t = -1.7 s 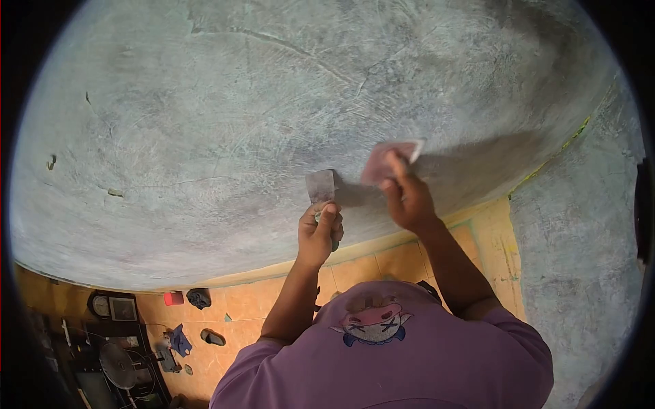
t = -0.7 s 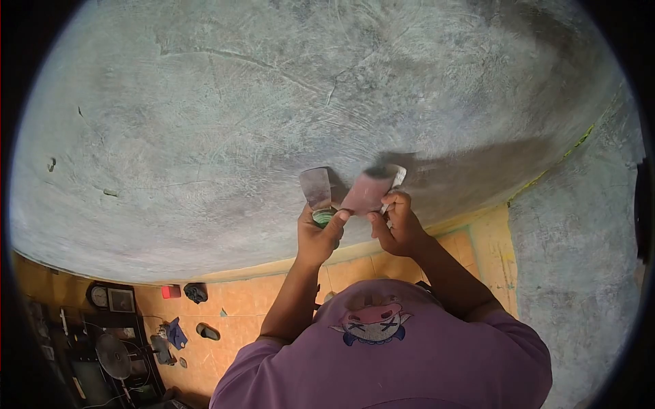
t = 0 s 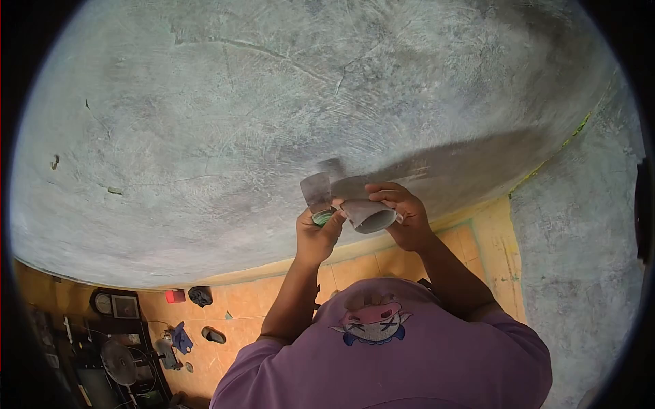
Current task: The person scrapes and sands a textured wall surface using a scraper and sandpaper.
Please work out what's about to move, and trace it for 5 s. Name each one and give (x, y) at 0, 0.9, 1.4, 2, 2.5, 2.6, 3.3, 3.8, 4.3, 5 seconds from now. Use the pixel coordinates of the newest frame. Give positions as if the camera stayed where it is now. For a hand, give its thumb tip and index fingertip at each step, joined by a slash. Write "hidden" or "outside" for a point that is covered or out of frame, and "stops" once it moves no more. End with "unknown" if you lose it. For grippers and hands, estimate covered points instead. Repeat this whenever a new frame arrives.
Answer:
folded reddish sandpaper: (367, 215) (355, 200) (388, 152) (375, 168) (383, 162) (391, 144) (366, 164) (382, 162) (404, 145) (365, 160)
left hand: (342, 213)/(340, 204) (340, 218)/(332, 192) (321, 202)/(327, 204) (326, 201)/(331, 203) (327, 201)/(333, 206) stops
right hand: (376, 217)/(371, 196) (366, 213)/(361, 191) (392, 167)/(386, 146) (379, 176)/(372, 157) (382, 173)/(377, 152) (389, 162)/(384, 140) (377, 174)/(366, 155) (389, 173)/(378, 153) (402, 157)/(402, 135) (385, 171)/(377, 147)

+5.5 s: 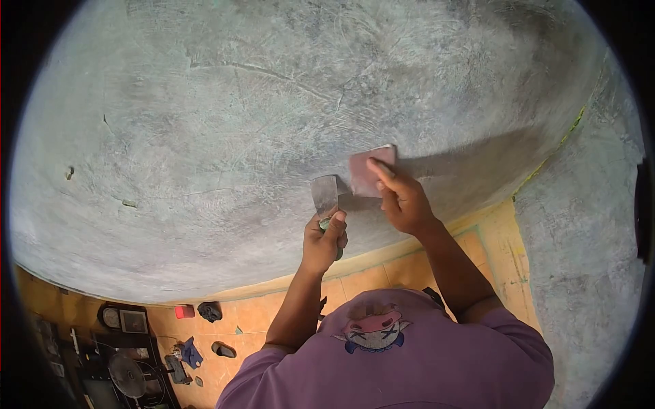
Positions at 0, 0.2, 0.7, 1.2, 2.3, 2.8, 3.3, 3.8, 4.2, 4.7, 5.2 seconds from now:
metal scraper with green handle: (325, 204) (324, 205) (325, 202) (327, 199) (340, 199) (339, 196) (339, 193) (337, 193) (332, 196) stops
folded reddish sandpaper: (372, 170) (415, 143) (411, 144) (396, 161) (429, 144) (430, 139) (418, 146) (387, 162) (400, 148) (374, 157) (370, 159)
left hand: (341, 212)/(341, 220) (339, 213)/(339, 220) (337, 212)/(341, 214) (327, 205)/(344, 214) (342, 206)/(354, 216) (341, 202)/(353, 212) (341, 200)/(353, 209) (339, 200)/(351, 210) (335, 202)/(347, 212) stops
right hand: (385, 182)/(375, 160) (413, 161)/(410, 137) (414, 161)/(412, 137) (404, 175)/(398, 151) (425, 167)/(420, 142) (427, 161)/(424, 136) (421, 167)/(419, 141) (409, 171)/(404, 144) (406, 166)/(403, 138) (392, 168)/(382, 141) (389, 173)/(376, 145)

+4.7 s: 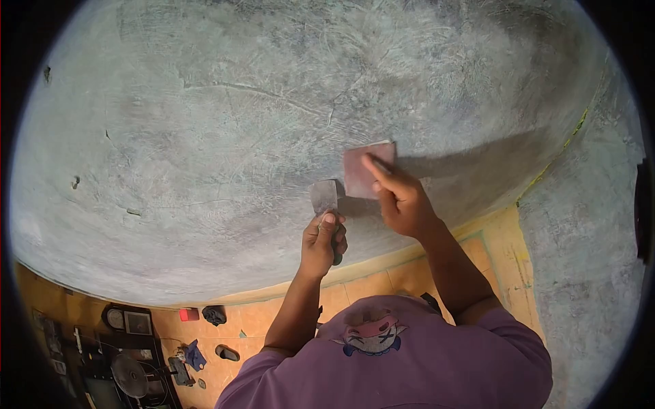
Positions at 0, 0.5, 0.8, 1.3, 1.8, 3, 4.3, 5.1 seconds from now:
metal scraper with green handle: (325, 207) (325, 205) (324, 206) (323, 207) (322, 206) (320, 206) (319, 203) (311, 208)
folded reddish sandpaper: (368, 169) (365, 170) (370, 167) (360, 175) (370, 166) (376, 162) (380, 159) (403, 139)
left hand: (328, 214)/(342, 222) (328, 214)/(342, 221) (328, 214)/(341, 221) (326, 215)/(339, 221) (326, 214)/(339, 221) (324, 215)/(337, 221) (323, 210)/(333, 217) (317, 217)/(328, 221)
right hand: (386, 179)/(376, 152) (385, 184)/(371, 157) (386, 177)/(380, 150) (379, 186)/(367, 162) (391, 177)/(379, 151) (391, 178)/(380, 154) (390, 173)/(382, 147) (402, 164)/(404, 134)

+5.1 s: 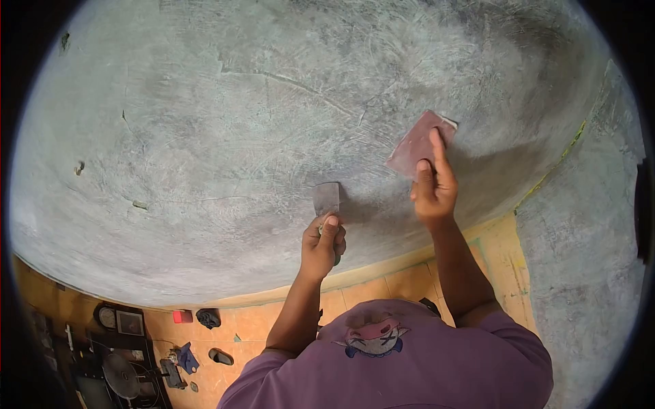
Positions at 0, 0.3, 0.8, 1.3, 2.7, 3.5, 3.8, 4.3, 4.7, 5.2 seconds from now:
metal scraper with green handle: (326, 209) (318, 210) (309, 212) (307, 211) (308, 212) (306, 213) (303, 215) (294, 218) stops
folded reddish sandpaper: (421, 144) (398, 157) (402, 153) (416, 143) (399, 148) (393, 158) (350, 188) (357, 181) (338, 192) (341, 189)
left hand: (333, 218)/(342, 222) (324, 219)/(334, 226) (315, 220)/(325, 227) (312, 220)/(323, 227) (311, 220)/(323, 227) (309, 220)/(321, 227) (307, 224)/(318, 229) (299, 227)/(311, 232) stops
right hand: (419, 168)/(422, 140) (402, 179)/(399, 152) (404, 173)/(401, 149) (413, 166)/(413, 142) (397, 171)/(397, 145) (394, 180)/(389, 154) (368, 201)/(355, 180) (369, 196)/(355, 174) (362, 201)/(343, 181) (360, 201)/(344, 180)

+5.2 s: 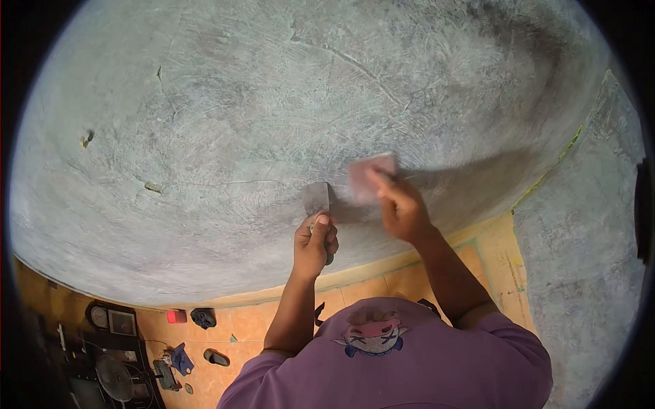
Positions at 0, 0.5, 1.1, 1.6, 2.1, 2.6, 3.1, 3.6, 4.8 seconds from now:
folded reddish sandpaper: (372, 178) (395, 160) (410, 146) (401, 148) (404, 147) (384, 162) (360, 180) (362, 179) (391, 150)
right hand: (389, 190)/(377, 169) (402, 175)/(398, 150) (412, 166)/(408, 139) (406, 167)/(402, 140) (406, 165)/(402, 140) (395, 177)/(388, 153) (378, 191)/(364, 172) (379, 189)/(366, 168) (398, 169)/(391, 143)

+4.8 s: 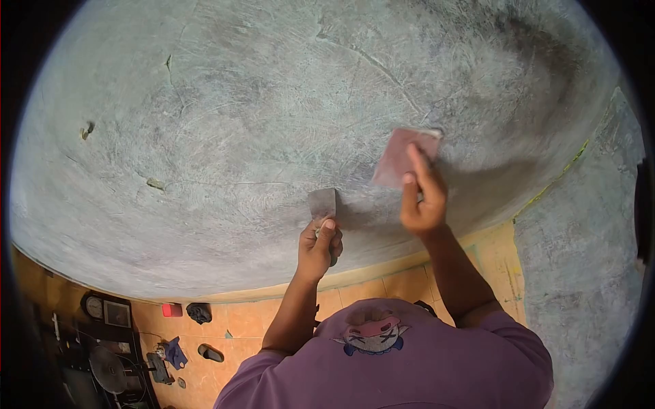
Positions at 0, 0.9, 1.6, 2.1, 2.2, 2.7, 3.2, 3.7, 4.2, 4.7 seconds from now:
folded reddish sandpaper: (406, 157) (397, 161) (367, 187) (395, 176) (426, 159) (420, 163) (424, 156) (416, 158) (418, 156) (412, 163)
right hand: (412, 178)/(407, 151) (399, 182)/(391, 156) (384, 201)/(367, 183) (401, 191)/(393, 169) (420, 180)/(418, 156) (418, 183)/(416, 158) (420, 180)/(419, 153) (416, 179)/(415, 154) stops

